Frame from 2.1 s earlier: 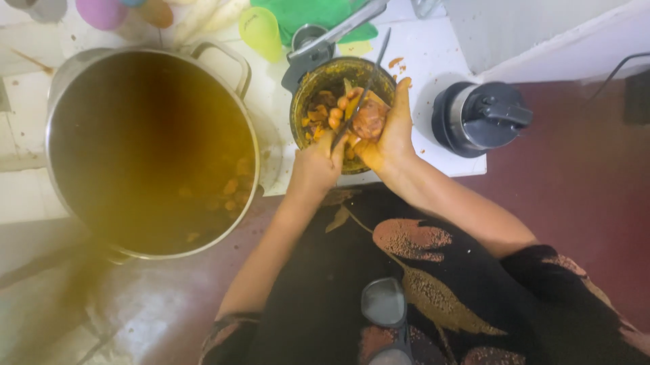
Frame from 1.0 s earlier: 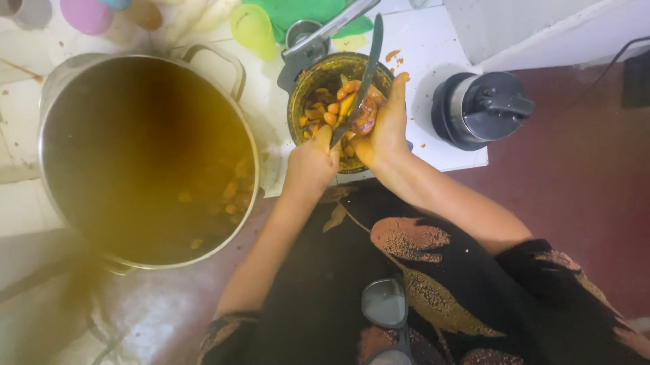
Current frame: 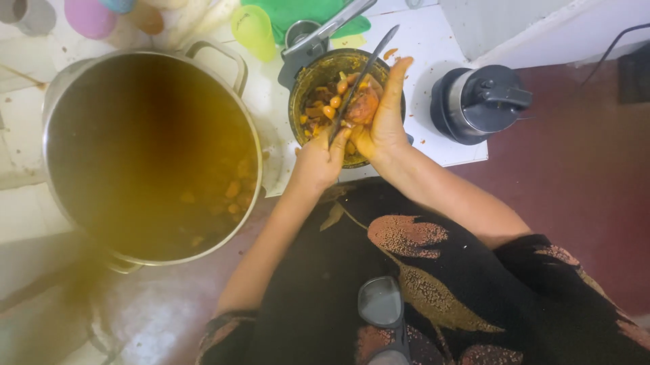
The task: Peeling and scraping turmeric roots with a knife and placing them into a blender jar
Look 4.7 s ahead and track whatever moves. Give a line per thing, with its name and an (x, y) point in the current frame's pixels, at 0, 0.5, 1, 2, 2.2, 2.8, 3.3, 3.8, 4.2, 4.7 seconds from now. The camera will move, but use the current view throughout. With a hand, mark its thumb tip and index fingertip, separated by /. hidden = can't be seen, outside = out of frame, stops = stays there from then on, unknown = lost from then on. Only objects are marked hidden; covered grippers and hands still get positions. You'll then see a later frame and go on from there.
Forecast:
long dark-bladed knife: (351, 92) (358, 100) (346, 91) (323, 76) (333, 87) (356, 94) (363, 97) (353, 99) (352, 116) (358, 100)
large reddish-brown turmeric root: (363, 106) (364, 105) (353, 101) (343, 102) (365, 100) (358, 99) (361, 100) (359, 98) (365, 100) (362, 108)
left hand: (344, 134)/(343, 122) (348, 140)/(350, 133) (340, 132)/(349, 121) (322, 123)/(323, 144) (322, 134)/(323, 158) (350, 131)/(345, 134) (340, 138)/(331, 130) (345, 134)/(345, 118) (352, 137)/(348, 135) (337, 140)/(330, 134)
right hand: (410, 61)/(352, 83) (421, 68)/(357, 81) (400, 69)/(345, 76) (362, 84)/(337, 75) (380, 73)/(348, 84) (383, 70)/(343, 71) (382, 76)/(356, 81) (388, 70)/(349, 72) (399, 65)/(355, 80) (380, 83)/(355, 88)

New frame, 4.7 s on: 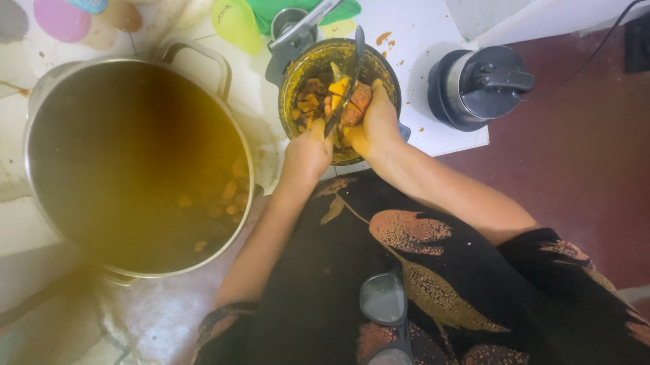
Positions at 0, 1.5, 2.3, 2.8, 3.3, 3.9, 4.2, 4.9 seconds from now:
long dark-bladed knife: (348, 92) (342, 88) (271, 99) outside outside outside outside (344, 97)
large reddish-brown turmeric root: (352, 102) (338, 99) hidden hidden hidden hidden hidden hidden
small brown turmeric root: hidden hidden hidden hidden hidden hidden (170, 178) (359, 115)
left hand: (329, 136)/(321, 130) (333, 125)/(331, 117) (279, 153)/(279, 164) (78, 310)/(107, 295) outside outside/(69, 364) outside/(90, 351) (336, 164)/(337, 168)
right hand: (370, 75)/(343, 82) (355, 80)/(340, 71) (373, 82)/(369, 69) (154, 117)/(148, 121) (248, 164)/(227, 164) (234, 171)/(219, 163) (187, 177)/(174, 176) (411, 63)/(333, 93)

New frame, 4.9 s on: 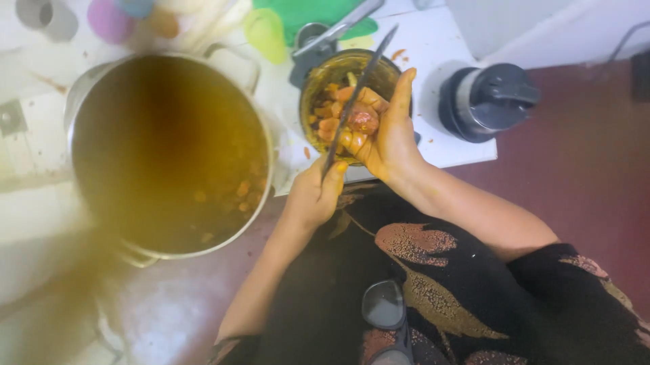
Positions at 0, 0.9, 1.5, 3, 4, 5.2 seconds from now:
long dark-bladed knife: (350, 104) (386, 97) (328, 118) (342, 107) (348, 98) (366, 110)
small brown turmeric root: (363, 120) (394, 104) (362, 86) (354, 102) (359, 101) (359, 109)
left hand: (340, 165)/(341, 170) (369, 142)/(365, 131) (338, 131)/(343, 141) (342, 124)/(336, 128) (342, 133)/(344, 129) (354, 145)/(347, 143)
right hand: (411, 75)/(340, 99) (436, 49)/(375, 84) (419, 40)/(343, 54) (345, 100)/(332, 81) (364, 75)/(338, 70) (354, 91)/(346, 102)

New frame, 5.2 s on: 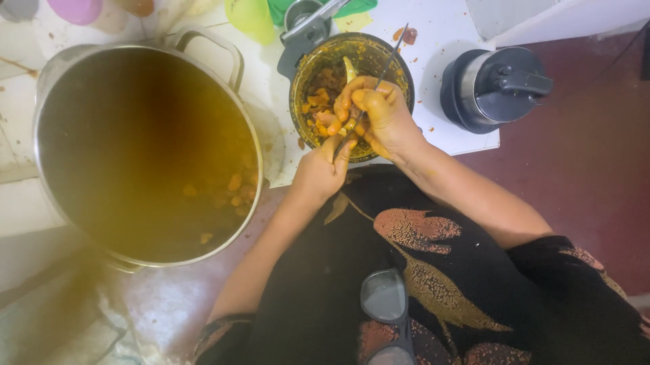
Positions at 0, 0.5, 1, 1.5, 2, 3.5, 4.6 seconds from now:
long dark-bladed knife: (366, 104) (360, 103) (323, 94) (333, 90) (348, 89) (346, 87) (374, 97)
small brown turmeric root: (357, 109) (347, 102) (345, 96) (358, 86) (368, 87) (352, 99) (354, 109)
left hand: (352, 144)/(344, 139) (342, 138)/(334, 135) (323, 126)/(317, 123) (330, 132)/(330, 130) (340, 138)/(340, 129) (341, 135)/(344, 116) (347, 150)/(339, 151)
right hand: (352, 91)/(344, 101) (350, 88)/(344, 87) (343, 112)/(340, 74) (370, 64)/(347, 71) (378, 55)/(373, 96) (383, 71)/(333, 94) (332, 121)/(340, 114)

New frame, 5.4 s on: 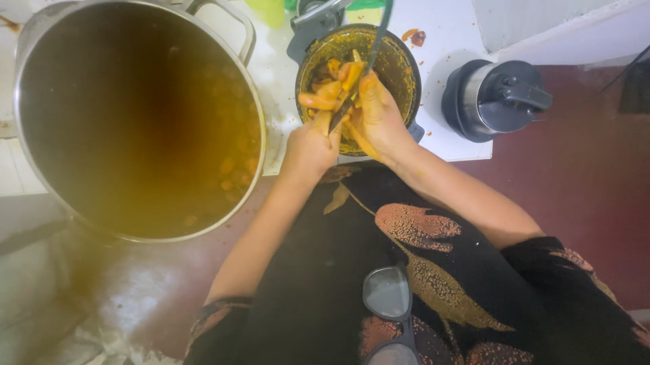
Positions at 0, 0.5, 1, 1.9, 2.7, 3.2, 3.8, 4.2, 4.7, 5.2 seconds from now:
long dark-bladed knife: (361, 79) (326, 82) outside outside (322, 119) (424, 113) (377, 111) (396, 107) (406, 121) (384, 114)
thick orange-brown turmeric root: hidden hidden hidden hidden (328, 118) (411, 109) (396, 120) (387, 103) (390, 121) (394, 130)
left hand: (334, 131)/(332, 114) (322, 127)/(324, 122) (62, 262)/(112, 289) (36, 294)/(77, 293) (312, 170)/(310, 161) (377, 163)/(371, 150) (352, 145)/(344, 137) (365, 147)/(359, 139) (368, 159)/(360, 152) (349, 150)/(343, 140)
right hand: (370, 80)/(343, 78) (343, 70)/(342, 42) (225, 139)/(223, 144) (271, 135)/(266, 124) (377, 91)/(310, 117) (422, 95)/(402, 97) (386, 81)/(396, 120) (400, 85)/(371, 102) (400, 104)/(380, 116) (384, 96)/(386, 124)

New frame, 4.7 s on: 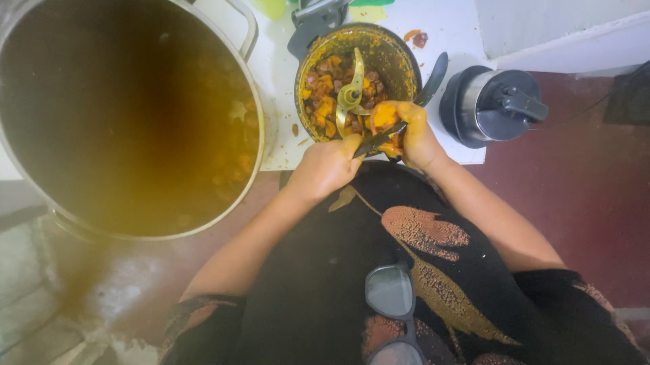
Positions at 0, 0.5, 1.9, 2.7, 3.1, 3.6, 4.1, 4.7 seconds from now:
long dark-bladed knife: (402, 123) (380, 114) (400, 124) (395, 110) (411, 128) (398, 132) (372, 102) (389, 119)
thick orange-brown turmeric root: (386, 122) (390, 131) (392, 121) (387, 103) (393, 119) (382, 126) (387, 129) (368, 108)
left hand: (362, 159)/(355, 152) (343, 149)/(337, 138) (358, 160)/(348, 148) (362, 149)/(351, 140) (365, 162)/(357, 151) (360, 168)/(347, 160) (337, 146)/(330, 136) (351, 158)/(345, 144)
right hand: (397, 106)/(376, 117) (382, 96)/(382, 125) (400, 96)/(386, 122) (438, 78)/(376, 87) (416, 99)/(377, 108) (392, 111)/(364, 125) (392, 86)/(370, 128) (395, 92)/(353, 95)

